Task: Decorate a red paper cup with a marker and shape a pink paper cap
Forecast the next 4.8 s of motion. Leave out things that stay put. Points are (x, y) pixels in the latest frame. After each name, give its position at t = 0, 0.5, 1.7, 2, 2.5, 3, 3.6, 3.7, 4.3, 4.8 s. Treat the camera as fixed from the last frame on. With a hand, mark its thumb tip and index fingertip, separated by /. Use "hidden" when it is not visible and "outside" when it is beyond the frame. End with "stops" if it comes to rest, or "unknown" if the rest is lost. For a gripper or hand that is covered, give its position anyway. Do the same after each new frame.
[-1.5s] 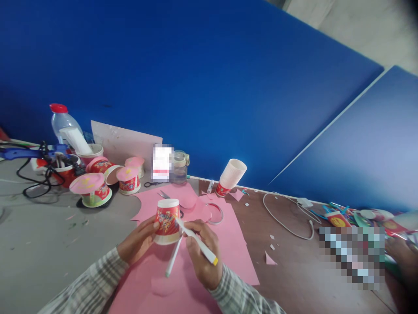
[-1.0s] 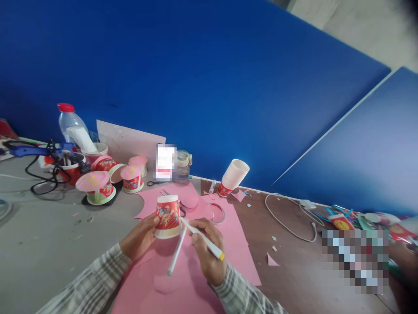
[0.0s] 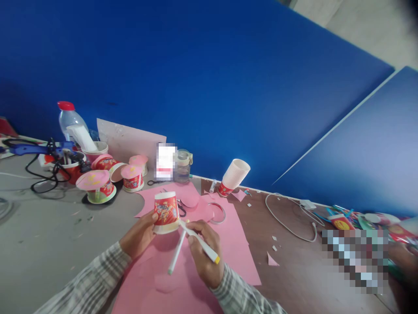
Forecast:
red printed paper cup: (166, 213) (171, 217) (172, 218) (174, 219) (167, 211) (166, 210) (169, 215) stops
left hand: (158, 214)/(169, 209) (166, 223)/(174, 211) (168, 223)/(175, 212) (169, 225)/(176, 214) (161, 214)/(170, 207) (160, 213)/(169, 207) (163, 218)/(171, 209) stops

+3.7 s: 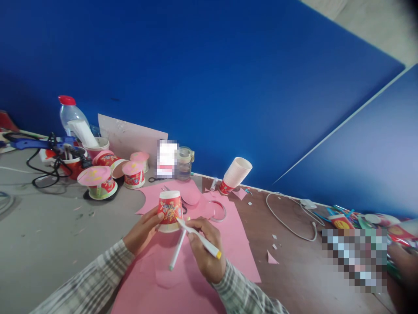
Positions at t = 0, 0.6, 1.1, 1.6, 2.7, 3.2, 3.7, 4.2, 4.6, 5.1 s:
white marker with yellow end: (201, 238) (206, 237) (203, 236) (206, 235) (207, 235) (209, 233) (208, 233) (212, 232) (210, 231) (214, 230)
right hand: (191, 233)/(185, 227) (196, 231)/(191, 225) (194, 232)/(188, 225) (198, 230)/(191, 227) (197, 230)/(190, 226) (201, 228)/(194, 223) (200, 227)/(193, 223) (204, 227)/(196, 223) (202, 225)/(195, 220) (207, 224)/(200, 219)

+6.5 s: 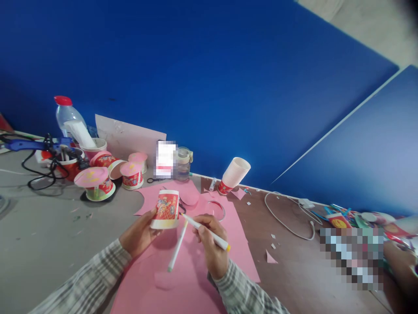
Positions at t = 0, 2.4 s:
white marker with yellow end: (207, 232) (201, 243)
left hand: (156, 209)/(163, 208) (165, 215)/(172, 206)
right hand: (201, 226)/(194, 222) (192, 236)/(185, 231)

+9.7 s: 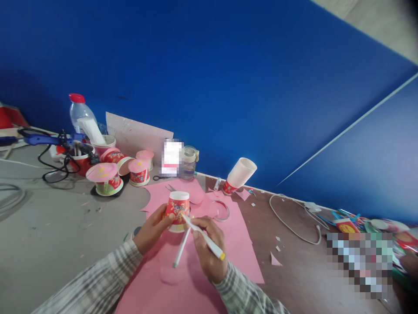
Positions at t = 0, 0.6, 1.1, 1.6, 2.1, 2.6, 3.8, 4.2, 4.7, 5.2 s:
white marker with yellow end: (204, 237) (204, 237) (204, 235) (204, 236) (204, 238) (206, 240) (206, 226) (203, 229) (203, 227) (206, 229)
left hand: (175, 214)/(179, 209) (175, 215)/(179, 209) (176, 217)/(180, 209) (175, 215)/(180, 209) (176, 216)/(180, 210) (175, 214)/(180, 209) (169, 216)/(177, 204) (180, 232)/(182, 206) (178, 231)/(178, 201) (179, 233)/(178, 200)
right hand: (195, 231)/(191, 223) (196, 230)/(191, 222) (196, 230)/(191, 222) (195, 230)/(191, 224) (195, 231)/(191, 225) (198, 233)/(192, 230) (191, 229)/(205, 212) (189, 230)/(204, 214) stops

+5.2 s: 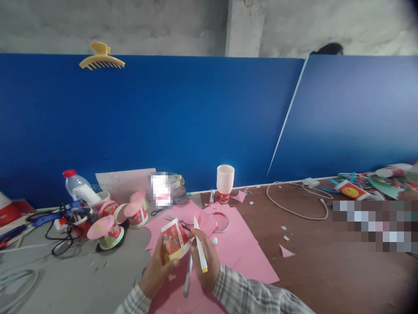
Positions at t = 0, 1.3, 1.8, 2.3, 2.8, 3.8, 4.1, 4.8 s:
white marker with yellow end: (200, 246) (204, 252) (205, 250) (206, 249) (207, 247) (207, 248) (207, 245) (207, 239)
yellow marker cap: hidden hidden hidden hidden hidden (148, 246) (180, 262) (186, 261)
left hand: (180, 259)/(173, 227) (178, 257)/(179, 234) (182, 260)/(179, 235) (179, 257)/(177, 235) (179, 256)/(178, 234) (157, 249)/(157, 235) (181, 265)/(186, 255) (186, 263)/(187, 248)
right hand: (195, 244)/(191, 232) (197, 253)/(190, 243) (198, 248)/(189, 246) (201, 247)/(190, 243) (196, 244)/(193, 242) (197, 243)/(195, 231) unknown

